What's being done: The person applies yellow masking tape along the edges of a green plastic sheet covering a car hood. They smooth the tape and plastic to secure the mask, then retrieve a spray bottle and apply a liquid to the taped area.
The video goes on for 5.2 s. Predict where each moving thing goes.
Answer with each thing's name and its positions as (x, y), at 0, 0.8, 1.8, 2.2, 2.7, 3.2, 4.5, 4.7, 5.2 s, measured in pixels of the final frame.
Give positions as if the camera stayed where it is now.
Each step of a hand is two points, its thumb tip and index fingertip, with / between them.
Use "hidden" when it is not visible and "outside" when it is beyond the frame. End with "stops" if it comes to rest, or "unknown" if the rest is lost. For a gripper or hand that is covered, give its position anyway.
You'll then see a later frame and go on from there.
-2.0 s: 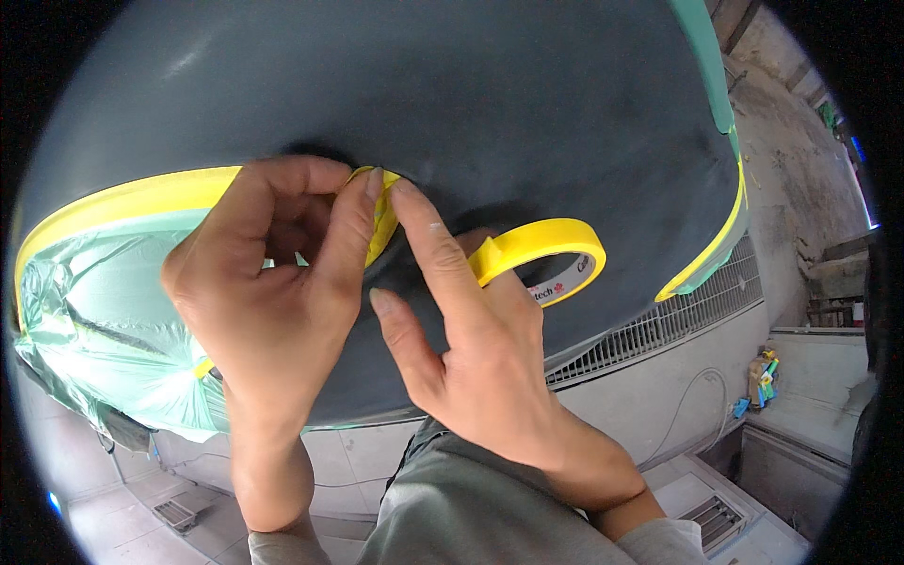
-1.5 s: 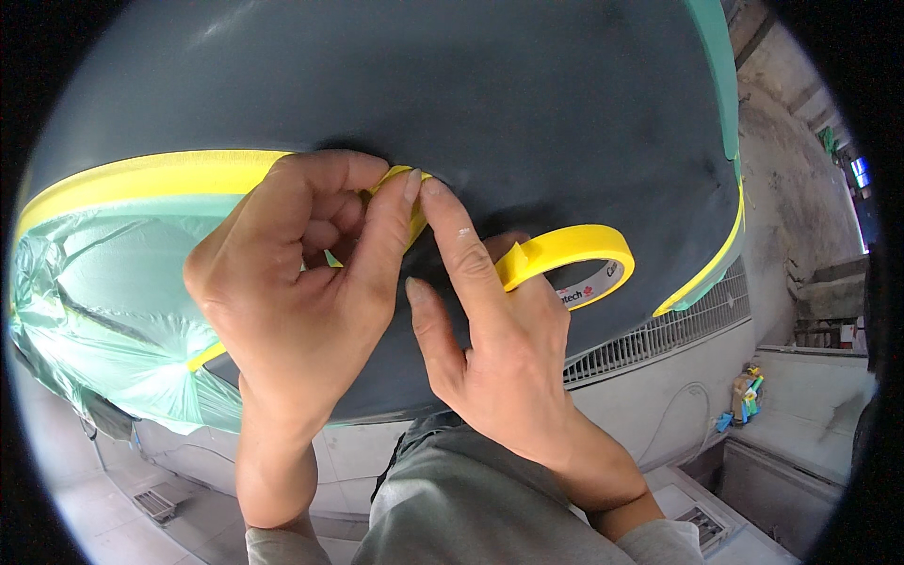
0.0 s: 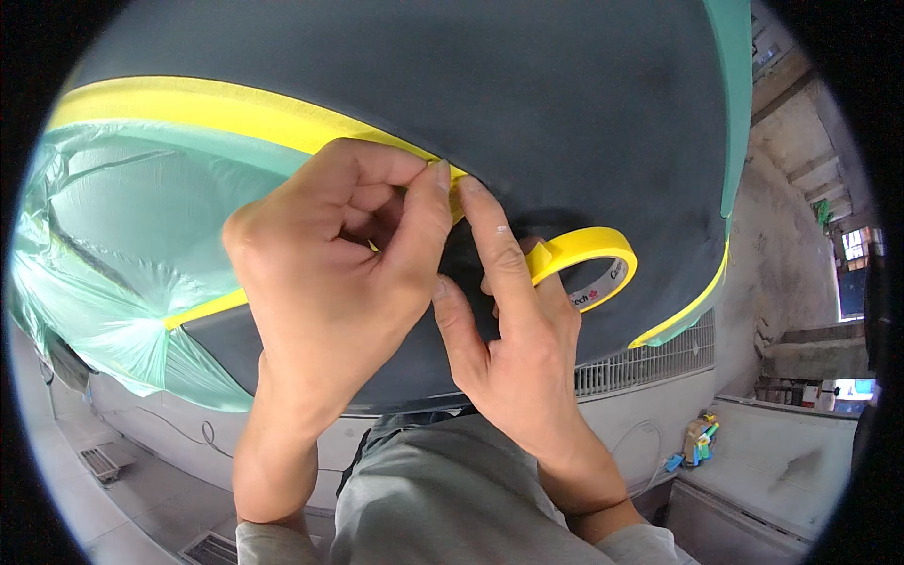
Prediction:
yellow masking tape roll: (583, 268) (583, 269) (646, 204) (646, 197) (650, 179) (684, 236) (602, 192) (600, 189) (594, 200)
left hand: (435, 174)/(414, 173) (431, 168)/(410, 171) (475, 284)/(466, 292) (485, 300)/(475, 302) (485, 301)/(477, 295) (429, 223)/(385, 249) (340, 290)/(307, 282) (451, 316)/(418, 245) (445, 210)/(405, 240)
right hand: (441, 286)/(469, 180) (449, 287)/(475, 182) (505, 184)/(534, 189) (516, 173)/(539, 190) (504, 173)/(551, 194) (510, 238)/(530, 169) (556, 296)/(502, 217) (549, 301)/(505, 214) (540, 310)/(501, 231)

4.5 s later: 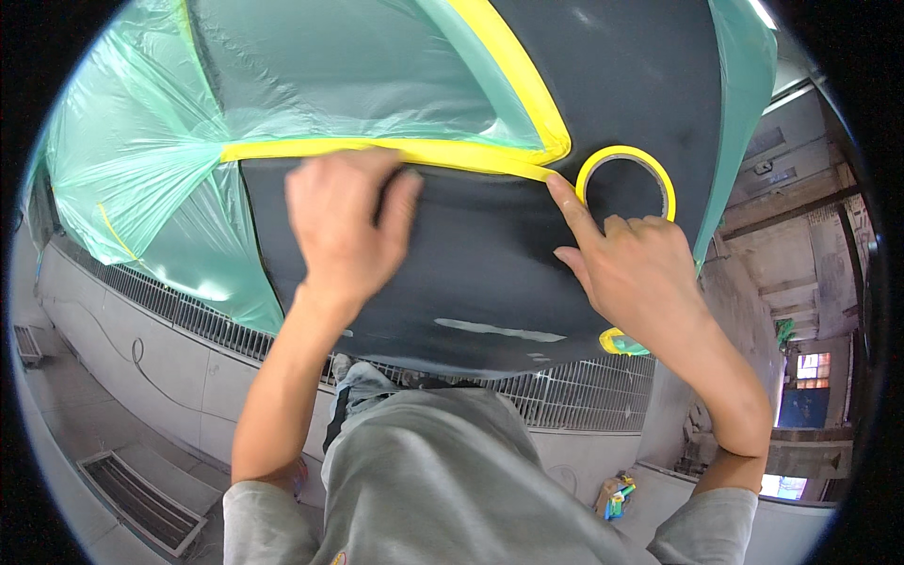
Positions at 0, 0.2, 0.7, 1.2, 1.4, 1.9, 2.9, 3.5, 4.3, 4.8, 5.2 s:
yellow masking tape roll: (626, 191) (625, 188) (620, 193) (570, 292) (564, 297) (587, 275) (600, 205) (615, 218) (629, 210) (626, 207) (641, 201)
left hand: (417, 189)/(410, 163) (483, 253)/(494, 180) (521, 166)/(488, 172) (489, 197)/(464, 203) (524, 273)/(521, 257) (536, 280)/(527, 272) (526, 112)/(511, 111) (524, 129)/(507, 126) (498, 196)/(481, 198) (500, 213)/(485, 214) (497, 219)/(483, 220)
right hand: (572, 256)/(558, 184) (568, 257)/(560, 183) (561, 260)/(555, 192) (532, 357)/(539, 287) (531, 358)/(542, 285) (555, 298)/(559, 274) (548, 148)/(539, 169) (556, 159)/(553, 203) (559, 164)/(566, 199) (561, 168)/(567, 201) (570, 166)/(577, 196)

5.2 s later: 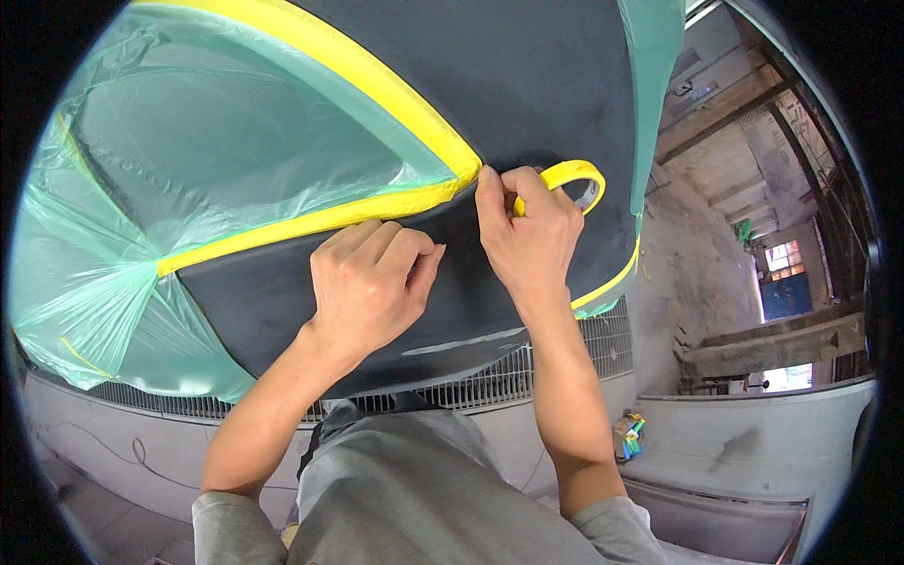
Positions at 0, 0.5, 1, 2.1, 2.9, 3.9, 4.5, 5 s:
yellow masking tape roll: (566, 189) (570, 186) (482, 320) (555, 230) (531, 201) (515, 212) (486, 211) (478, 218)
left hand: (431, 248)/(418, 256) (429, 247)/(414, 255) (470, 322)/(458, 302) (449, 195)/(433, 200) (443, 150)/(422, 159) (442, 119)/(543, 73) (455, 133)/(556, 96) (459, 130)/(563, 116)
right hand: (488, 174)/(502, 201) (496, 176)/(508, 195) (461, 358)/(495, 251) (479, 219)/(491, 237) (467, 168)/(478, 192) (464, 179)/(461, 202) (466, 174)/(454, 193) (469, 175)/(444, 196)

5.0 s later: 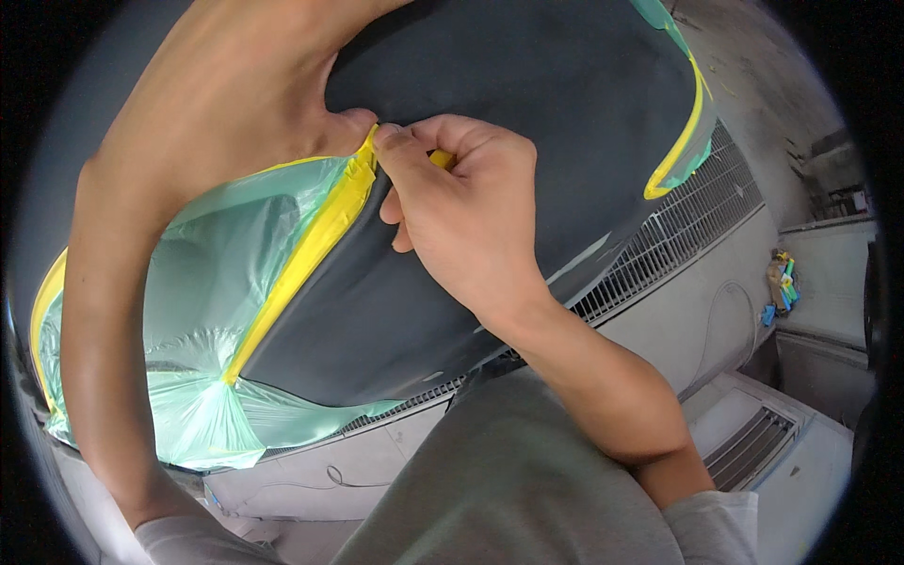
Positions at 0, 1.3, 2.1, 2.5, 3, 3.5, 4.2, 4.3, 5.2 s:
yellow masking tape roll: (441, 161) (471, 16) outside outside outside (444, 4) (575, 71) (584, 90) (462, 465)
left hand: (330, 100)/outside (393, 152)/(395, 170) (389, 142)/(388, 170) (388, 143)/(374, 184) (377, 147)/(353, 178) (368, 177)/(350, 196) (333, 288)/(257, 319) (321, 294)/(251, 327) (450, 461)/(456, 458)
right hand: (384, 129)/(386, 166) (387, 110)/(404, 92) (401, 100)/(421, 79) (400, 101)/(423, 78) (392, 100)/(416, 75) (384, 108)/(409, 86) (492, 140)/(517, 128) (504, 164)/(526, 153) (464, 475)/(440, 443)

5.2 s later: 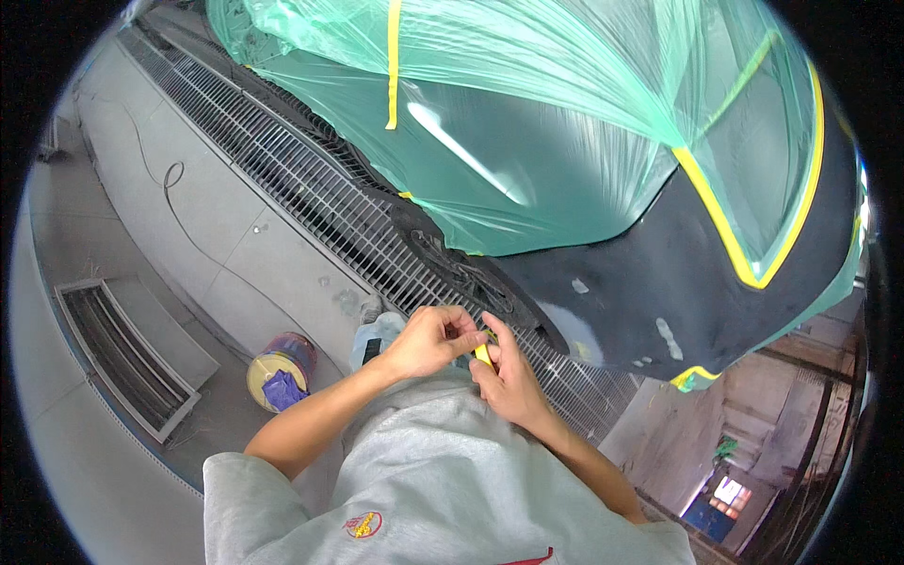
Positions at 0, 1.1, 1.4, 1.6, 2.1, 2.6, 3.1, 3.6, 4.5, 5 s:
yellow masking tape roll: (483, 353) (559, 395) (531, 416) (534, 423) (521, 494) (536, 517) (538, 533) (543, 501) (606, 509) (639, 507)
green masking film roll with yellow tape edge: hidden hidden hidden hidden hidden hidden (553, 502) (553, 502) (603, 498) (626, 513)
left hand: (483, 340)/(473, 341) (492, 391)/(483, 387) (460, 376)/(458, 374) (443, 379)/(441, 375) (549, 404)/(546, 397) (543, 419)/(535, 412) (582, 412)/(578, 409) (540, 464)/(539, 466) (592, 500)/(588, 497) (633, 513)/(636, 508)
right hand: (474, 363)/(485, 317) (523, 404)/(523, 401) (503, 420)/(502, 422) (514, 428)/(512, 424) (521, 482)/(512, 482) (534, 503)/(526, 506) (546, 517)/(537, 519) (544, 493)/(541, 494) (600, 506)/(602, 503) (620, 517)/(625, 511)

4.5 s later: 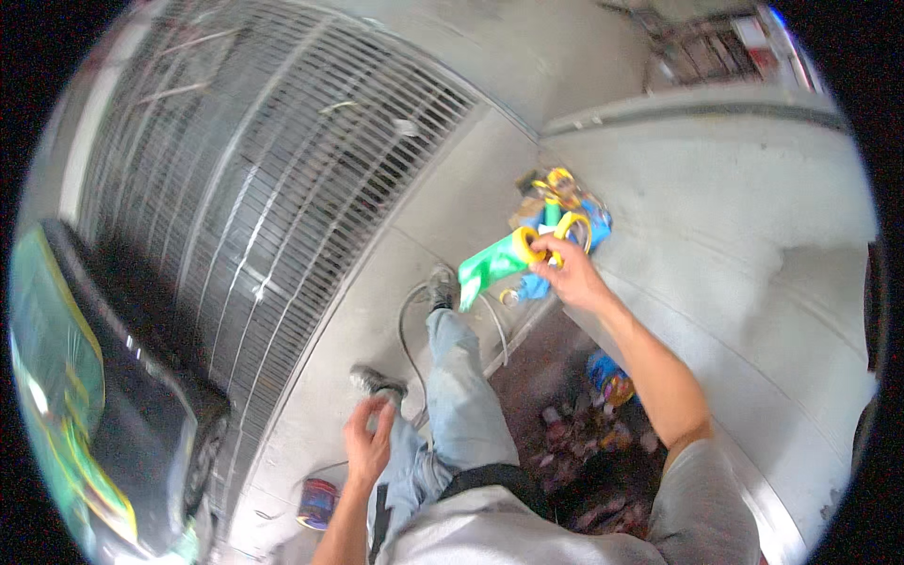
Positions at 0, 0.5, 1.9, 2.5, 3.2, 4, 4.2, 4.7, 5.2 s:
yellow masking tape roll: (572, 234) (251, 542) (190, 544) (186, 542) (194, 535) (201, 535) (199, 533) (196, 534) (191, 530)
green masking film roll with yellow tape edge: (497, 261) (264, 560) (217, 553) (207, 550) (210, 547) (214, 544) (214, 543) stops
left hand: (385, 416)/(380, 410) outside/(243, 558) (211, 551)/(213, 548) (199, 547)/(202, 544) (202, 543)/(204, 542) (202, 537)/(204, 535) (201, 537)/(205, 534) (201, 537)/(204, 534) (198, 530)/(202, 527)
right hand: (530, 270)/(528, 254) (288, 554)/(271, 548) (213, 555)/(208, 549) (203, 549)/(199, 544) (206, 547)/(204, 541) (207, 543)/(207, 537) (207, 542)/(205, 535) stops

